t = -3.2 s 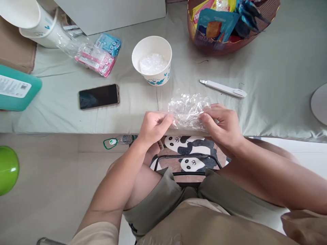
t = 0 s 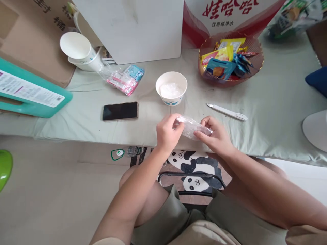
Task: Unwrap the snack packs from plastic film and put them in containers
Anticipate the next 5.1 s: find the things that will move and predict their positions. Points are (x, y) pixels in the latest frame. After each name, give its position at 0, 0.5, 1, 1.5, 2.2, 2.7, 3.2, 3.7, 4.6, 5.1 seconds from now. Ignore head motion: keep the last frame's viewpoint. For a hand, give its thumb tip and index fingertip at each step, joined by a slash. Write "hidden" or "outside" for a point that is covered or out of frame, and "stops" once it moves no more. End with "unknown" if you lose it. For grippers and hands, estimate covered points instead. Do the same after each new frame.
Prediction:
clear plastic film: (193, 128) (183, 102) hidden hidden hidden hidden hidden hidden hidden hidden
large clear plastic film: (114, 77) (114, 77) (114, 77) (111, 81) (155, 111) (192, 120) (201, 115) (177, 106) (183, 125) (186, 119)
pink snack packs: (122, 82) (122, 82) (122, 82) (117, 85) (160, 120) (191, 122) (198, 116) (174, 107) (190, 129) (181, 120)
white utility knife: (228, 112) (228, 112) (228, 112) (228, 112) (228, 112) (222, 110) (224, 114) (208, 127) (227, 112) (227, 112)
left hand: (180, 123)/(182, 122) (170, 121)/(178, 109) (144, 115)/(152, 120) (127, 111)/(132, 121) (129, 102)/(146, 99) (185, 116)/(186, 111) (201, 118)/(192, 107) (173, 107)/(159, 101) (170, 115)/(169, 119) (161, 115)/(156, 110)
right hand: (195, 130)/(204, 130) (181, 105)/(178, 100) (167, 96)/(169, 99) (117, 95)/(115, 77) (162, 128)/(153, 112) (215, 118)/(215, 111) (225, 117)/(222, 121) (211, 129)/(209, 136) (206, 128)/(201, 130) (211, 123)/(212, 113)

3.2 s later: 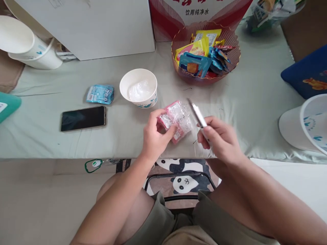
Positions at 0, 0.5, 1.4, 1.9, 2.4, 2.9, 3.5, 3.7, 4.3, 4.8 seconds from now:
large clear plastic film: (178, 120) (147, 112) (159, 132) (161, 126) (164, 133) (169, 148) (165, 148) (165, 148) (168, 146) (168, 147)
pink snack packs: (175, 122) (143, 115) (165, 138) (155, 127) (168, 133) (165, 131) (165, 131) (163, 129) (169, 128) (167, 127)
white utility knife: (200, 119) (182, 136) (193, 124) stops
left hand: (176, 125)/(166, 112) (134, 118)/(121, 108) (140, 123)/(140, 128) (131, 124)/(125, 117) (133, 127)/(128, 120) (135, 175)/(131, 183) (137, 121)/(139, 126) (123, 111)/(125, 115) (157, 147)/(154, 119) (155, 160)/(154, 124)
right hand: (200, 124)/(198, 128) (186, 138)/(186, 144) (182, 136)/(177, 138) (187, 130)/(187, 118) (199, 125)/(199, 120) (214, 140)/(206, 156) (182, 132)/(175, 126) (171, 139)/(156, 135) (174, 134)/(164, 120) (170, 138)/(162, 120)

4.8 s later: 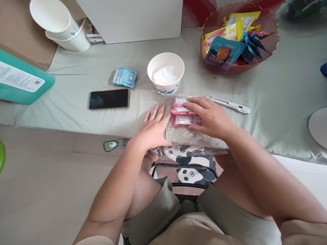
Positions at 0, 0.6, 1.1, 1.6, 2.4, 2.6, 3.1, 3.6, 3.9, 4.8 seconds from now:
large clear plastic film: (184, 133) (182, 130) (184, 130) (185, 128) (194, 120) (189, 118) (184, 118) (184, 123) (184, 122) (195, 116)
pink snack packs: (188, 112) (186, 110) (192, 109) (217, 102) (256, 79) (254, 77) (243, 14) (243, 25) stops
left hand: (170, 144)/(173, 109) (169, 144)/(173, 113) (168, 145)/(176, 114) (179, 142)/(174, 111) (188, 116)/(189, 106) (200, 117)/(204, 107) (203, 119)/(206, 106) (192, 136)/(199, 120) (190, 138)/(198, 122) (189, 138)/(198, 121)
right hand: (189, 124)/(183, 105) (193, 122)/(188, 104) (199, 118)/(193, 103) (215, 113)/(216, 100) (254, 87)/(261, 74) (255, 85)/(259, 75) (250, 39)/(253, 25) (203, 114)/(202, 106) (202, 113)/(201, 115) (234, 79)/(233, 81)

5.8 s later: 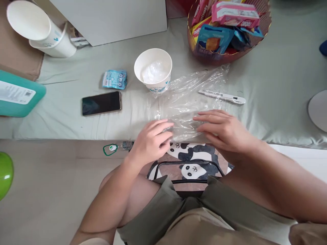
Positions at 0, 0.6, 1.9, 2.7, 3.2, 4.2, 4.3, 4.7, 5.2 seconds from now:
large clear plastic film: (186, 109) (192, 116) (180, 112) (181, 109) (196, 115) (194, 134) (186, 130) (187, 127) (194, 113)
left hand: (167, 138)/(174, 138) (155, 121)/(154, 120) (153, 106)/(150, 103) (157, 119)/(157, 116) (175, 141)/(185, 120) (179, 127)/(179, 127) (174, 119)/(175, 120) (171, 106)/(165, 116) (181, 114)/(175, 111)
right hand: (204, 131)/(196, 132) (246, 91)/(239, 101) (191, 132)/(184, 115) (189, 125)/(183, 118) (209, 115)/(213, 119) (209, 120)/(209, 114) (202, 130)/(202, 115) (199, 108)/(206, 117) unknown

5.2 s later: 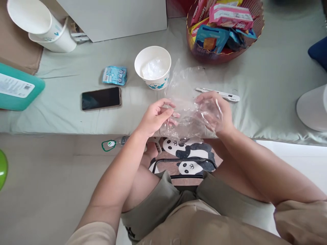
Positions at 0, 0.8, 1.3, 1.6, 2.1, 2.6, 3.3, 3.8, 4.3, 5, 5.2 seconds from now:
large clear plastic film: (190, 109) (191, 122) (186, 118) (182, 110) (180, 109) (182, 112) (182, 112) (186, 113) (148, 61) (145, 75) hidden
blue snack pack: (115, 76) (115, 76) (115, 76) (115, 76) (115, 76) (115, 76) (115, 76) (115, 76) (115, 76) (115, 76) (107, 77)
small clear plastic film: (115, 76) (115, 76) (115, 76) (115, 76) (115, 76) (115, 76) (115, 76) (115, 76) (115, 76) (115, 76) (107, 77)
left hand: (178, 109)/(173, 107) (159, 97)/(157, 101) (174, 111)/(172, 107) (169, 95)/(164, 100) (173, 105)/(172, 104) (162, 99)/(163, 106) (169, 103)/(174, 98) (188, 110)/(193, 105) (147, 81)/(145, 85) (92, 79)/(92, 88) (76, 83)/(78, 96)

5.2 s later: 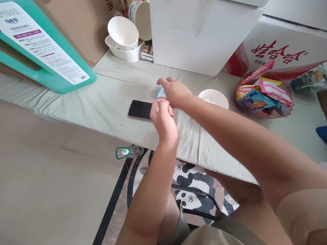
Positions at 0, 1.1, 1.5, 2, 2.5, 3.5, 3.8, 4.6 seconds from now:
white utility knife: (254, 139) (251, 136) (262, 138) (248, 146) (283, 144) stops
blue snack pack: (162, 93) (223, 137) (221, 128) (220, 120) (215, 134) (225, 143) (227, 157) (211, 126)
small clear plastic film: (162, 93) (223, 137) (221, 128) (221, 121) (215, 134) (226, 142) (248, 142) (217, 149)
left hand: (167, 99)/(168, 110) (241, 136)/(232, 128) (235, 123)/(231, 117) (236, 118)/(234, 109) (229, 124)/(229, 123) (237, 127)/(236, 133) (250, 159)/(242, 146) (224, 122)/(220, 121)
right hand: (166, 96)/(160, 87) (247, 140)/(247, 133) (254, 139)/(250, 139) (240, 146)/(247, 156) (246, 146)/(245, 137) (261, 146)/(255, 150) (285, 131)/(278, 136) (246, 168)/(246, 171)

